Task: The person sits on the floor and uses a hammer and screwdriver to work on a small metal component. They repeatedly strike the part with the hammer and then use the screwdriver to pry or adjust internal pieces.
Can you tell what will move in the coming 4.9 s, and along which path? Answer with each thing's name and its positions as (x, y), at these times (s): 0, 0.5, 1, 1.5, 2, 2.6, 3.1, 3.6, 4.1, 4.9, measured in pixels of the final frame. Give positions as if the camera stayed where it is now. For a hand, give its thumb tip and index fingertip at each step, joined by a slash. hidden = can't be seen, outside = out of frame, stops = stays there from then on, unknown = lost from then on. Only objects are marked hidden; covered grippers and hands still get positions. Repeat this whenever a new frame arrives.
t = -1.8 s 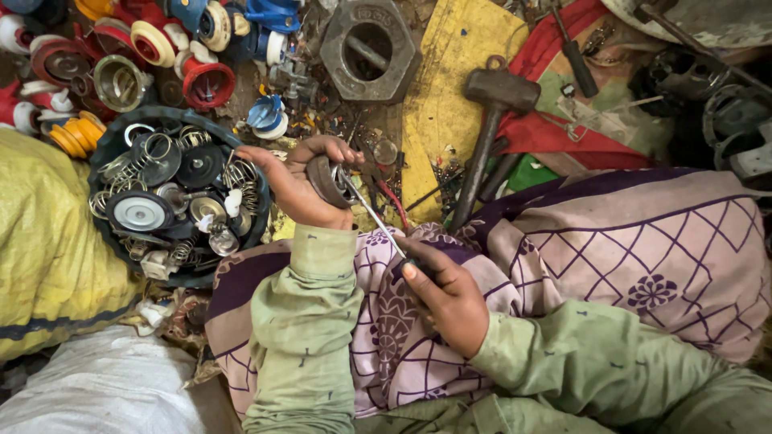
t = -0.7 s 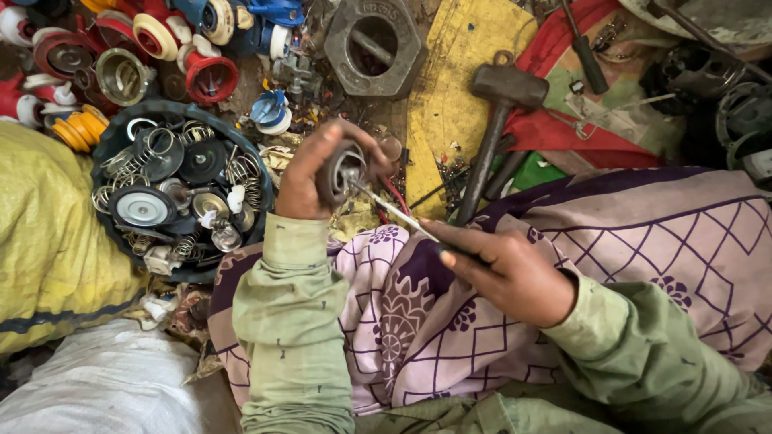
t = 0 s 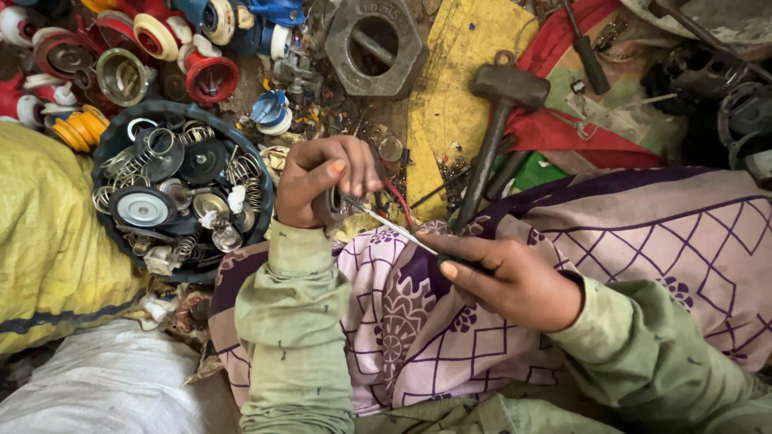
round metal component: (335, 200) (342, 199) (336, 189) (337, 180) (365, 151) (324, 153) (324, 159) (323, 158) (309, 157) (324, 159)
screwdriver with dark green handle: (432, 251) (437, 250) (430, 250) (406, 256) (419, 243) (423, 254) (420, 257) (424, 254) (433, 247) (420, 255)
left hand: (339, 162)/(343, 191) (349, 156)/(353, 185) (278, 123)/(333, 164) (242, 157)/(325, 153) (368, 145)/(362, 102) (301, 126)/(322, 106) (318, 145)/(329, 121) (318, 140)/(329, 119) (275, 136)/(301, 119) (308, 144)/(327, 120)
right hand: (447, 271)/(422, 238) (451, 272)/(428, 233) (440, 267)/(421, 239) (410, 281)/(406, 240) (420, 270)/(414, 228) (428, 288)/(416, 235) (429, 288)/(414, 241) (434, 279)/(421, 236) (438, 277)/(428, 230) (426, 285)/(416, 236)

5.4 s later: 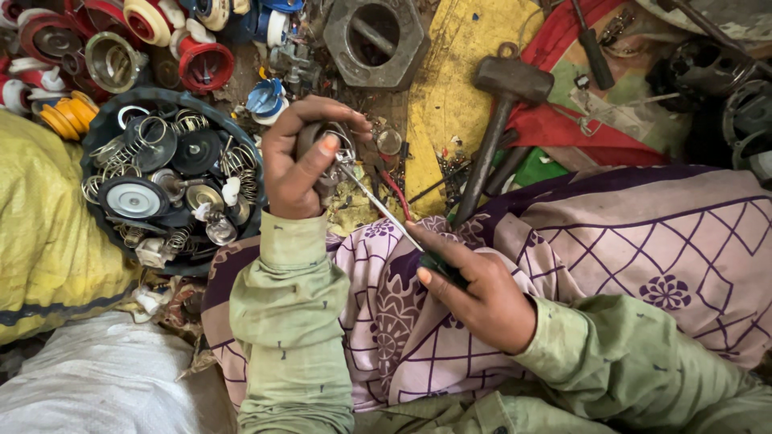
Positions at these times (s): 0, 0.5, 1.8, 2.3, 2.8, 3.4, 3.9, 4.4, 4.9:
round metal component: (330, 157) (356, 133) (371, 155) (364, 148) (330, 145) (344, 149) (359, 157) (349, 153) (346, 147)
screwdriver with dark green handle: (420, 248) (433, 229) (419, 242) (428, 241) (423, 249) (428, 245) (428, 240) (430, 241) (422, 236)
left hand: (332, 142)/(345, 117) (380, 151)/(339, 89) (369, 151)/(387, 132) (337, 131)/(375, 115) (270, 111)/(338, 107) (313, 119)/(357, 117) (371, 130)/(379, 127) (335, 110)/(360, 122) (331, 109)/(350, 109)
right hand: (422, 277)/(413, 226) (437, 259)/(427, 210) (423, 290)/(415, 224) (429, 280)/(414, 215) (430, 289)/(413, 227) (435, 284)/(416, 223) (434, 278)/(417, 222) (434, 268)/(420, 220) (424, 259)/(416, 213)

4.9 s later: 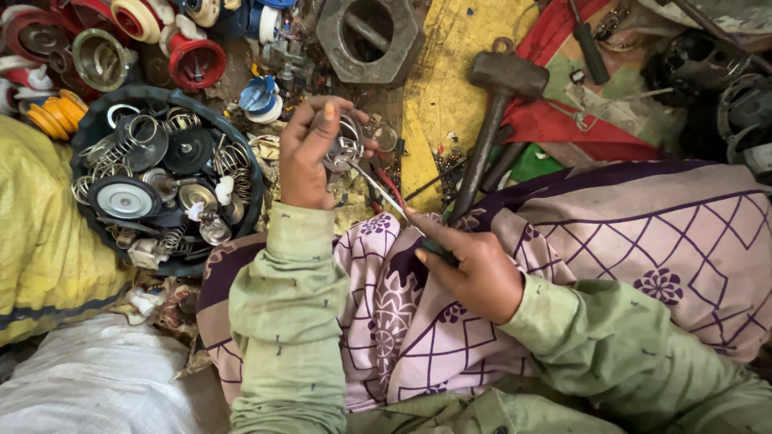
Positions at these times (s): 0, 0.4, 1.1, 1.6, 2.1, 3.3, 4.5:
round metal component: (341, 145) (354, 166) (344, 190) (340, 179) (338, 172) (312, 154) (406, 192)
screwdriver with dark green handle: (419, 233) (435, 244) (440, 245) (433, 235) (415, 244) (420, 256) (470, 193)
left hand: (326, 106)/(345, 106) (369, 166)/(391, 144) (352, 154)/(364, 167) (352, 130)/(352, 136) (335, 118)/(339, 124) (286, 116)/(305, 107) (403, 162)/(441, 154)
right hand: (421, 256)/(412, 210) (445, 273)/(422, 226) (449, 266)/(416, 232) (446, 251)/(415, 221) (419, 264)/(402, 229) (416, 280)/(410, 242) (440, 209)/(441, 203)

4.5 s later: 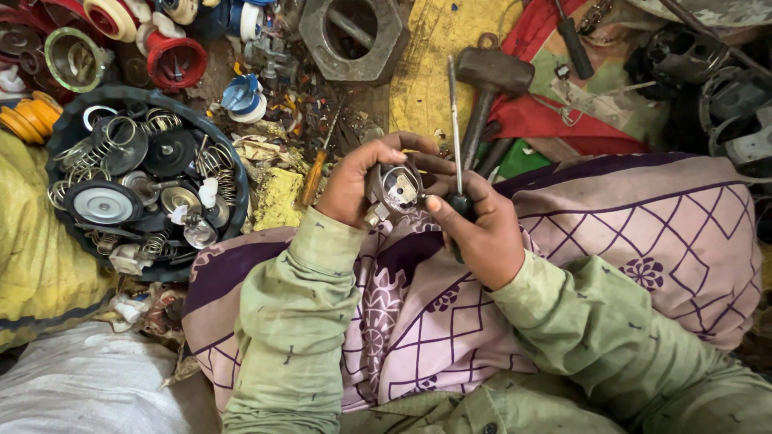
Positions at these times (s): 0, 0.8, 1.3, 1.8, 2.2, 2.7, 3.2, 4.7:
round metal component: (396, 187) (379, 177) (314, 155) (312, 159) (311, 167) (311, 165) (311, 164) (326, 182)
screwdriver with dark green handle: (460, 187) (460, 192) (410, 234) (407, 245) (407, 251) (406, 248) (407, 246) (414, 244)
left hand: (391, 157)/(430, 148) (372, 144)/(405, 123) (288, 113)/(318, 113) (289, 116)/(316, 121) (298, 131)/(328, 141) (294, 126)/(323, 136) (297, 126)/(324, 134) (332, 146)/(351, 159)
right hand: (430, 203)/(431, 198) (436, 202)/(433, 198) (415, 265)/(395, 206) (412, 273)/(391, 217) (409, 279)/(385, 221) (412, 277)/(388, 221) (412, 274)/(389, 218) (415, 266)/(399, 210)

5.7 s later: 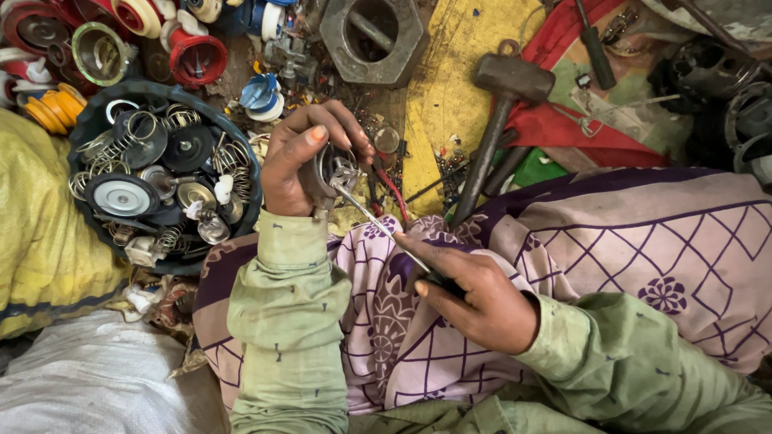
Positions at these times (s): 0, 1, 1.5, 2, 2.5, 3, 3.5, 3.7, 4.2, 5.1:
round metal component: (329, 170) (334, 175) (332, 169) (329, 169) (339, 180) (350, 169) (339, 159) (309, 149) (314, 132) (340, 124)
screwdriver with dark green handle: (419, 262) (422, 274) (426, 255) (421, 260) (424, 260) (426, 253) (423, 249) (420, 254) (421, 253) (426, 241)
left hand: (314, 131)/(339, 145) (315, 140)/(343, 161) (310, 121)/(340, 147) (312, 130)/(337, 148) (335, 135)/(352, 152) (324, 110)/(344, 144) (293, 103)/(320, 133) (250, 101)/(282, 127) (260, 99)/(307, 106) (321, 87)/(321, 109)
right hand: (423, 290)/(401, 231) (427, 290)/(396, 245) (428, 282)/(412, 226) (422, 285)/(403, 229) (424, 283)/(408, 229) (426, 283)/(410, 222) (423, 285)/(410, 223) (423, 285)/(407, 226) (424, 281)/(408, 224) (427, 271)/(412, 213)

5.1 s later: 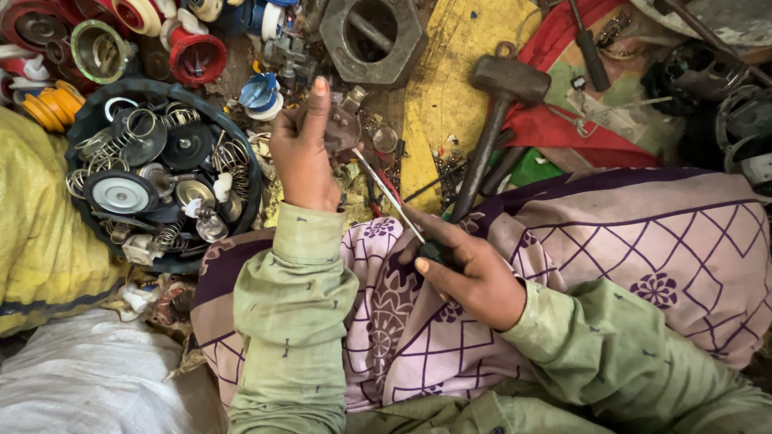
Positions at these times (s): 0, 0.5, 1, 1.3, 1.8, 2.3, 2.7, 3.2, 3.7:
round metal component: (335, 124) (333, 133) (329, 140) (329, 149) (355, 145) (386, 159) (375, 177) (371, 159) (347, 169)
screwdriver with dark green handle: (421, 239) (428, 236) (426, 247) (436, 250) (444, 231) (463, 266) (449, 273) (441, 269) (435, 282)
left hand: (316, 89)/(317, 110) (303, 94)/(332, 113) (306, 90)/(322, 109) (322, 112)/(326, 116) (345, 107)/(346, 103) (383, 132)/(405, 122) (365, 145)/(389, 144) (369, 126)/(369, 109) (319, 136)/(327, 130)
right hand: (423, 268)/(408, 212) (429, 269)/(419, 207) (428, 283)/(418, 219) (440, 282)/(419, 219) (452, 260)/(432, 213) (467, 292)/(443, 244) (450, 298)/(428, 252) (436, 288)/(424, 247) (443, 311)/(425, 259)

